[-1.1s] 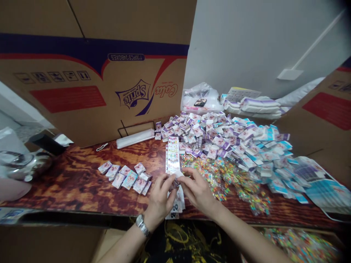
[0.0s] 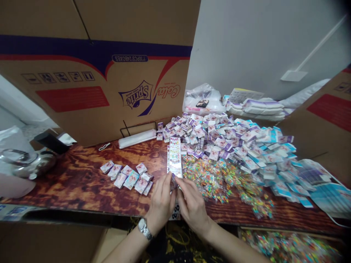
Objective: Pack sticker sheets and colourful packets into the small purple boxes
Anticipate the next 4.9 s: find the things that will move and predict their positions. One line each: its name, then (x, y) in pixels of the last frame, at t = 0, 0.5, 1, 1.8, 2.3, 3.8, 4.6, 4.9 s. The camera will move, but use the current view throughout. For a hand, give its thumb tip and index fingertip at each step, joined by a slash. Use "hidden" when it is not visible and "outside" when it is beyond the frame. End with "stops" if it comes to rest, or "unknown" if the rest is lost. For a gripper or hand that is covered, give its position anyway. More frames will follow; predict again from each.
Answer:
small purple box: (174, 183) (170, 181) (151, 180) (137, 171) stops
small purple box: hidden hidden hidden (204, 132) (162, 165) (157, 175) (162, 184) (165, 180)
sticker sheet: hidden hidden (177, 176) (177, 176) (176, 171) (170, 177) (175, 179) (187, 165)
left hand: (173, 188)/(173, 173) (165, 187)/(165, 173) (153, 187)/(157, 176) (176, 182)/(180, 173) (170, 166)/(169, 164) (172, 179)/(169, 175) (175, 184)/(172, 181) (172, 185)/(169, 174)
right hand: (182, 190)/(176, 176) (179, 188)/(176, 172) (197, 171)/(192, 166) (198, 138)/(197, 130) (175, 173)/(173, 155) (179, 182)/(170, 175) (175, 181)/(175, 181) (187, 169)/(184, 169)

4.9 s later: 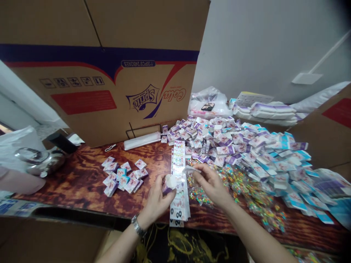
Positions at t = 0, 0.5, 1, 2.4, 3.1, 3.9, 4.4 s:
small purple box: (169, 184) (168, 185) (174, 190) (177, 195) (157, 192) (170, 196) (170, 194)
sticker sheet: (191, 169) (199, 167) (195, 189) (184, 182) (169, 183) (181, 183) (180, 181)
colourful candy packet: hidden hidden (200, 197) (188, 186) (168, 188) (178, 188) (180, 187)
left hand: (176, 190)/(172, 178) (171, 191)/(169, 178) (177, 194)/(174, 182) (184, 211)/(185, 192) (162, 205)/(166, 188) (179, 209)/(179, 188) (179, 208)/(180, 189)
right hand: (192, 174)/(188, 174) (202, 171)/(197, 169) (197, 193)/(194, 192) (183, 188)/(181, 184) (174, 186)/(168, 183) (179, 185)/(176, 178) (178, 184)/(176, 181)

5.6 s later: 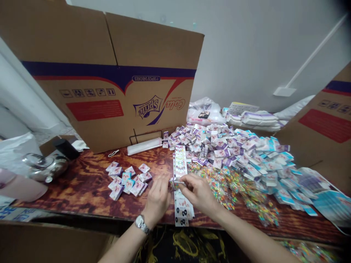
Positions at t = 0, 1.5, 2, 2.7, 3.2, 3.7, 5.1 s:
small purple box: (172, 185) (178, 189) (176, 189) (180, 185) stops
left hand: (165, 190)/(171, 177) (170, 196)/(177, 183) (173, 195)/(174, 182) (174, 194)/(176, 182) (173, 191)/(176, 181) (173, 192)/(173, 177) (174, 194)/(175, 176)
right hand: (181, 184)/(179, 185) (178, 190)/(175, 181) (178, 188)/(173, 188) (184, 185)/(181, 174) (180, 184)/(176, 183) (179, 184)/(175, 181) (182, 187)/(177, 186)

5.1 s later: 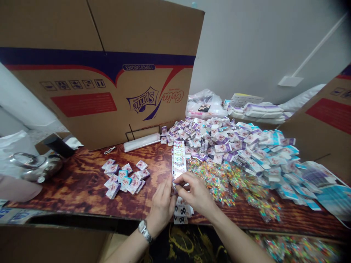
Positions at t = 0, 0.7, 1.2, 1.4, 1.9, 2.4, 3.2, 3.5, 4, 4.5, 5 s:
small purple box: (174, 188) (174, 186) (173, 186) (173, 185) (172, 184) (169, 184) (133, 178) (137, 176) (132, 186) stops
small blue and white box: hidden hidden hidden hidden hidden hidden hidden (205, 145) (197, 145) (172, 183) (163, 185)
left hand: (171, 193)/(172, 175) (172, 194)/(172, 176) (171, 193)/(172, 175) (170, 191)/(170, 174) (170, 192)/(167, 173) (169, 192)/(167, 172) (142, 182)/(147, 172) (152, 182)/(155, 173) (175, 178)/(177, 171) (179, 188)/(177, 184) (162, 187)/(159, 177)
right hand: (179, 186)/(174, 185) (179, 185)/(177, 185) (177, 184)/(175, 184) (176, 182)/(172, 181) (178, 190)/(173, 182) (174, 192)/(170, 175) (213, 163)/(210, 157) (203, 151)/(199, 146) (199, 150)/(198, 144) (184, 203)/(176, 198) (181, 176)/(179, 161)

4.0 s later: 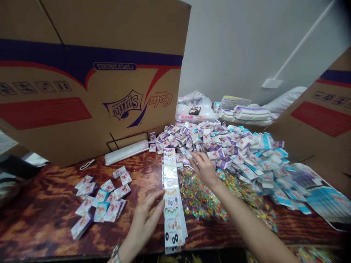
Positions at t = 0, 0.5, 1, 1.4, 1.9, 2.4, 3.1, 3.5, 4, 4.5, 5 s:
small blue and white box: (189, 155) (160, 210) (151, 205) (146, 207) (146, 207) (146, 207) (146, 207) (146, 207) (146, 207) (146, 207) (151, 204)
sticker sheet: (172, 196) (172, 196) (171, 197) (172, 199) (171, 197) (164, 230) (163, 213) (167, 219) (166, 221) (186, 203) (202, 192)
left hand: (163, 201)/(166, 191) (168, 218)/(167, 209) (150, 208)/(147, 195) (168, 220)/(170, 203) (172, 222)/(180, 219) unknown
right hand: (191, 161)/(189, 154) (174, 238)/(164, 233) (172, 193)/(169, 174) (170, 191)/(168, 176) (173, 191)/(169, 187) (178, 233)/(168, 228) (171, 229)/(161, 222) (170, 220)/(167, 215) (172, 226)/(170, 229) (193, 205)/(190, 206) (203, 194)/(201, 190)

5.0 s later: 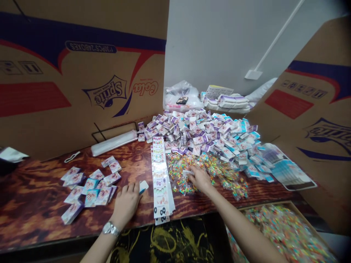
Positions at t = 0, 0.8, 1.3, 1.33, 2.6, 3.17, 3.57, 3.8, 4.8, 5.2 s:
small blue and white box: (141, 187) (148, 188) (148, 191) (147, 191) (153, 190) (154, 191) (154, 192) (154, 191) (153, 192) (151, 190)
sticker sheet: (188, 173) (156, 183) (155, 185) (155, 185) (157, 185) (157, 185) hidden hidden hidden hidden
colourful candy packet: (191, 178) (154, 187) (154, 189) (154, 189) (156, 189) (157, 189) hidden hidden hidden hidden
left hand: (140, 192)/(139, 183) (146, 194)/(147, 178) (148, 195)/(149, 178) (148, 196)/(149, 178) (149, 199)/(154, 181) (152, 198)/(154, 180) (153, 199)/(156, 181) (151, 198)/(153, 180) (151, 198)/(155, 184) (149, 198)/(149, 181)
right hand: (189, 174)/(187, 171) (161, 184)/(155, 182) (164, 185)/(157, 183) (165, 186)/(156, 185) (163, 186)/(154, 183) (160, 186)/(157, 183) (159, 190)/(153, 188) (161, 195)/(154, 187) (159, 190)/(155, 183) (156, 186)/(153, 184)

